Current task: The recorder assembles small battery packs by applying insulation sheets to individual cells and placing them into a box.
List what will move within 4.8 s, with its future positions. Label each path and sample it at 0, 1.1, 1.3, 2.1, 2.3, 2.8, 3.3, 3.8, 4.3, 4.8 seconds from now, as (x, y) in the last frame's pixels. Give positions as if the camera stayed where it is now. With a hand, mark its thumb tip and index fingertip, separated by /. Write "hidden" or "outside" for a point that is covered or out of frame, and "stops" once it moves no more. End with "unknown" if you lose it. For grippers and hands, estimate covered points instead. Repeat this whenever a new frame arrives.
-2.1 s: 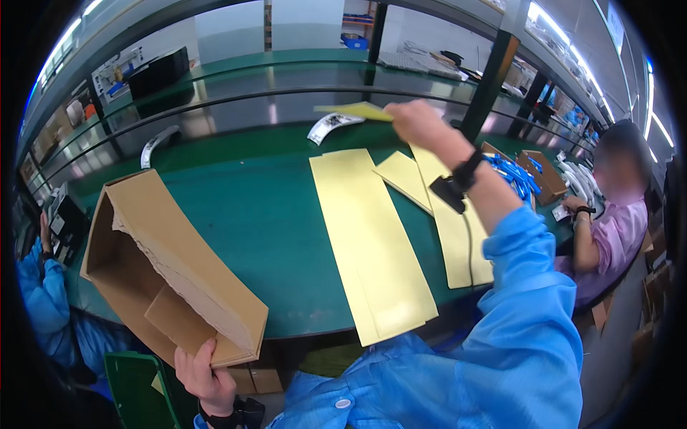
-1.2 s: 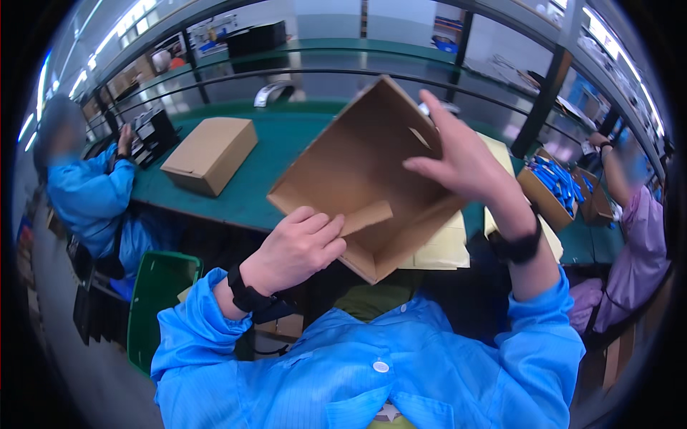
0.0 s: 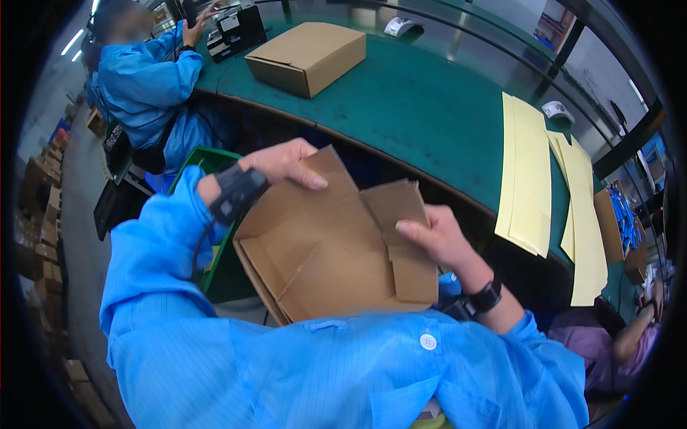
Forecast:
empty brown cardboard box: (333, 247) (338, 234) (332, 236) (352, 208) (341, 216) (338, 235) (261, 212) (302, 235) (327, 228) (346, 240)
small folded cardboard strip: (301, 273) hidden hidden (374, 273) (359, 240) (348, 253) (365, 212) (385, 237) (397, 237) (432, 240)
left hand: (322, 187)/(334, 185) (315, 216)/(292, 171) (299, 229)/(283, 177) (308, 233)/(317, 212) (307, 254)/(309, 236) (303, 270)/(307, 248) (236, 266)/(234, 246) (290, 299)/(283, 267) (278, 270)/(264, 256) (311, 268)/(310, 258)
right hand: (399, 223)/(389, 220) (330, 179)/(318, 179) (329, 182)/(320, 186) (347, 137)/(342, 122) (351, 226)/(341, 164) (354, 244)/(340, 234) (368, 213)/(360, 199) (383, 233)/(386, 230) (396, 230)/(403, 228) (450, 245)/(452, 233)

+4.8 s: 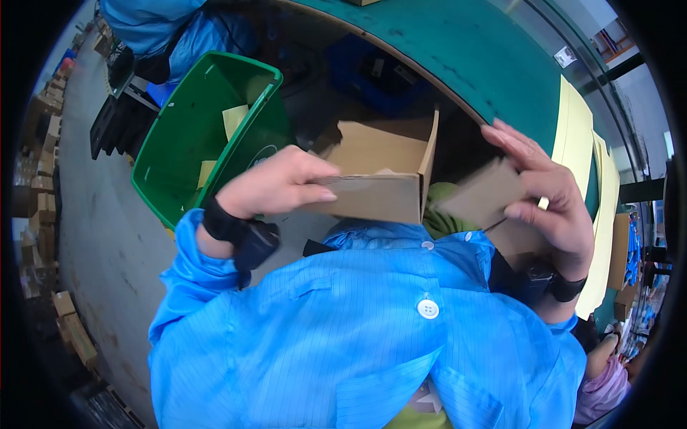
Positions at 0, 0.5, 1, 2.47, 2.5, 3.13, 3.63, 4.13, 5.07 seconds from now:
empty brown cardboard box: (378, 177) (408, 230) (462, 191) (209, 81) (211, 103) (124, 125) (222, 160) (209, 170) (209, 170)
small folded cardboard strip: (488, 204) (447, 296) (526, 193) (395, 18) (390, 38) (180, 79) hidden hidden hidden
left hand: (329, 202)/(330, 190) (365, 263)/(348, 242) (396, 262)/(393, 240) (174, 205)/(186, 130) (191, 194)/(195, 127) (153, 151)/(153, 118) (215, 156)/(210, 152) (198, 145)/(195, 150) outside
right hand: (510, 216)/(511, 202) (463, 293)/(474, 281) (513, 210)/(519, 200) (419, 19)/outside (410, 24)/outside (241, 72)/(241, 56) (420, 194)/(413, 186) (506, 322)/(517, 296) outside

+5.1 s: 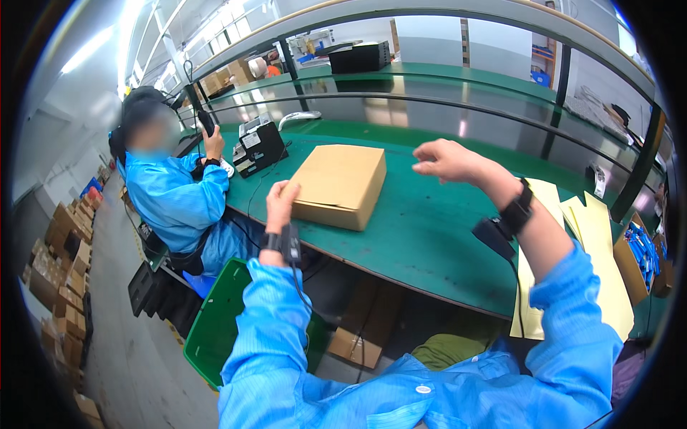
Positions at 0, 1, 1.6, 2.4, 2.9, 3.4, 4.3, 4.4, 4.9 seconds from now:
cardboard box full of blue batteries: (338, 186) (386, 200) (393, 206) (387, 210) (385, 200) stops
cardboard lid flap: hidden hidden hidden (395, 188) (468, 182) (486, 185) (248, 319) (237, 332) hidden
left hand: (298, 185)/(296, 182) (345, 164)/(340, 150) (368, 148)/(363, 157) (370, 135)/(361, 155) (305, 136)/(320, 154) (299, 197)/(303, 203) (249, 319)/(257, 310) (226, 318)/(237, 314) (292, 257)/(275, 239)
right hand: (413, 169)/(416, 157) (380, 146)/(392, 150) (374, 141)/(386, 153) (380, 115)/(387, 141) (477, 91)/(476, 114) (485, 89)/(485, 117) (386, 246)/(394, 236) (406, 229)/(412, 216) (418, 214)/(424, 187)

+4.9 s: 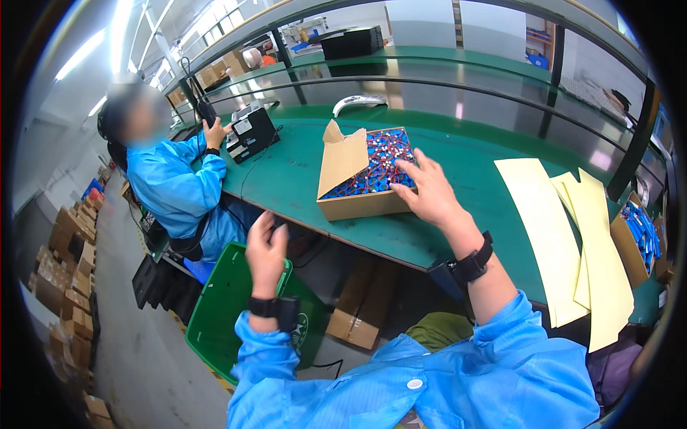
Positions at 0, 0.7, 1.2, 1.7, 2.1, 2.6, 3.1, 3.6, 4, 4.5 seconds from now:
cardboard box full of blue batteries: (367, 174) (361, 172) (362, 172) (366, 170) (367, 168) (362, 168) (363, 170) (363, 167) (366, 173) (382, 172)
left hand: (280, 235)/(263, 219) (306, 181)/(302, 179) (295, 178)/(287, 174) (286, 187)/(258, 161) (358, 197)/(354, 189) (415, 201)/(409, 188) (405, 204)/(395, 201) (395, 210)/(381, 202) (394, 194)/(384, 165) (403, 171)/(388, 150)
right hand: (399, 187)/(404, 161) (393, 202)/(393, 169) (394, 203)/(395, 173) (393, 203)/(396, 174) (406, 165)/(415, 161) (396, 149)/(409, 172) (412, 150)/(408, 163) (414, 143)/(422, 145) (460, 246)/(460, 231) (469, 255)/(467, 245)

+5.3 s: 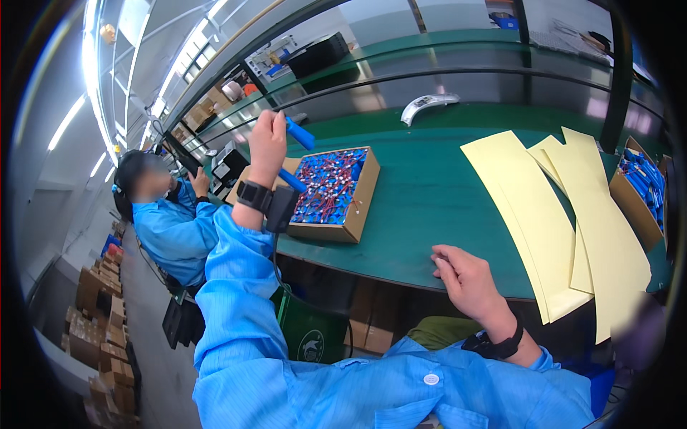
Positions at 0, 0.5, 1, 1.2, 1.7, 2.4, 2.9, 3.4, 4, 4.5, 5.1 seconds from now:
small bunch of blue batteries: (295, 145) (440, 198) (437, 177) stops
large bunch of blue batteries: hidden hidden hidden hidden hidden (325, 160) (353, 166) (417, 207) (398, 209) stops
single blue battery with wire: hidden hidden hidden hidden hidden hidden (399, 190) (398, 169) (396, 150) (400, 157) (447, 262)
left hand: (284, 115)/(281, 125) (425, 169)/(419, 176) (358, 167)/(335, 157) (355, 162)/(338, 159) (355, 161)/(340, 161) (309, 125)/(305, 139) (352, 108)/(348, 125) (416, 164)/(402, 162) (442, 244)/(445, 225) (413, 239)/(412, 230) (448, 253)/(459, 238)
right hand: (440, 262)/(438, 252) (455, 252)/(460, 223) (450, 258)/(451, 238) (449, 258)/(450, 243) (451, 256)/(450, 246) (449, 260)/(447, 251) (448, 260)/(453, 233) (435, 264)/(448, 221) (413, 142)/(401, 125) (405, 163)/(411, 157) (448, 280)/(455, 264)

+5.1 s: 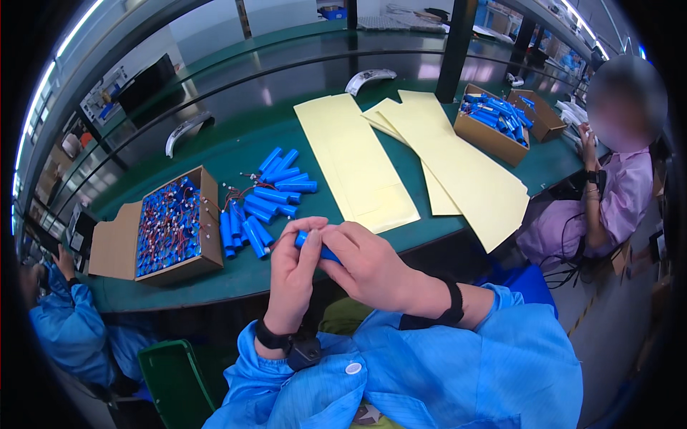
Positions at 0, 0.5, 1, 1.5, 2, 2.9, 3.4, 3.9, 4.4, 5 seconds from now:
single blue battery with wire: (317, 246) (324, 199) (309, 205) (295, 216) (346, 234) (358, 228) (296, 255) (353, 245) (363, 244) (362, 244)
stack of yellow insulation sheets: (354, 163) (348, 162) (332, 174) (424, 150) (468, 171) (374, 198) (370, 204) stops
small yellow insulation sticker: hidden hidden hidden hidden hidden (396, 240) (396, 228) (428, 229) (377, 243) (375, 241)
left hand: (314, 237)/(319, 219) (322, 182)/(325, 181) (318, 195)/(325, 192) (303, 198)/(307, 193) (360, 216)/(363, 214) (380, 216)/(380, 215) (311, 227)/(307, 222) (361, 233)/(369, 227) (353, 229)/(381, 234) (352, 231)/(380, 235)
right hand: (326, 261)/(326, 244) (363, 162)/(381, 157) (346, 168)/(358, 159) (445, 114)/(441, 106) (492, 133)/(484, 127) (401, 237)/(407, 235) (399, 217)/(400, 220) (435, 218)/(436, 210) (384, 228)/(384, 229) (382, 228)/(382, 229)

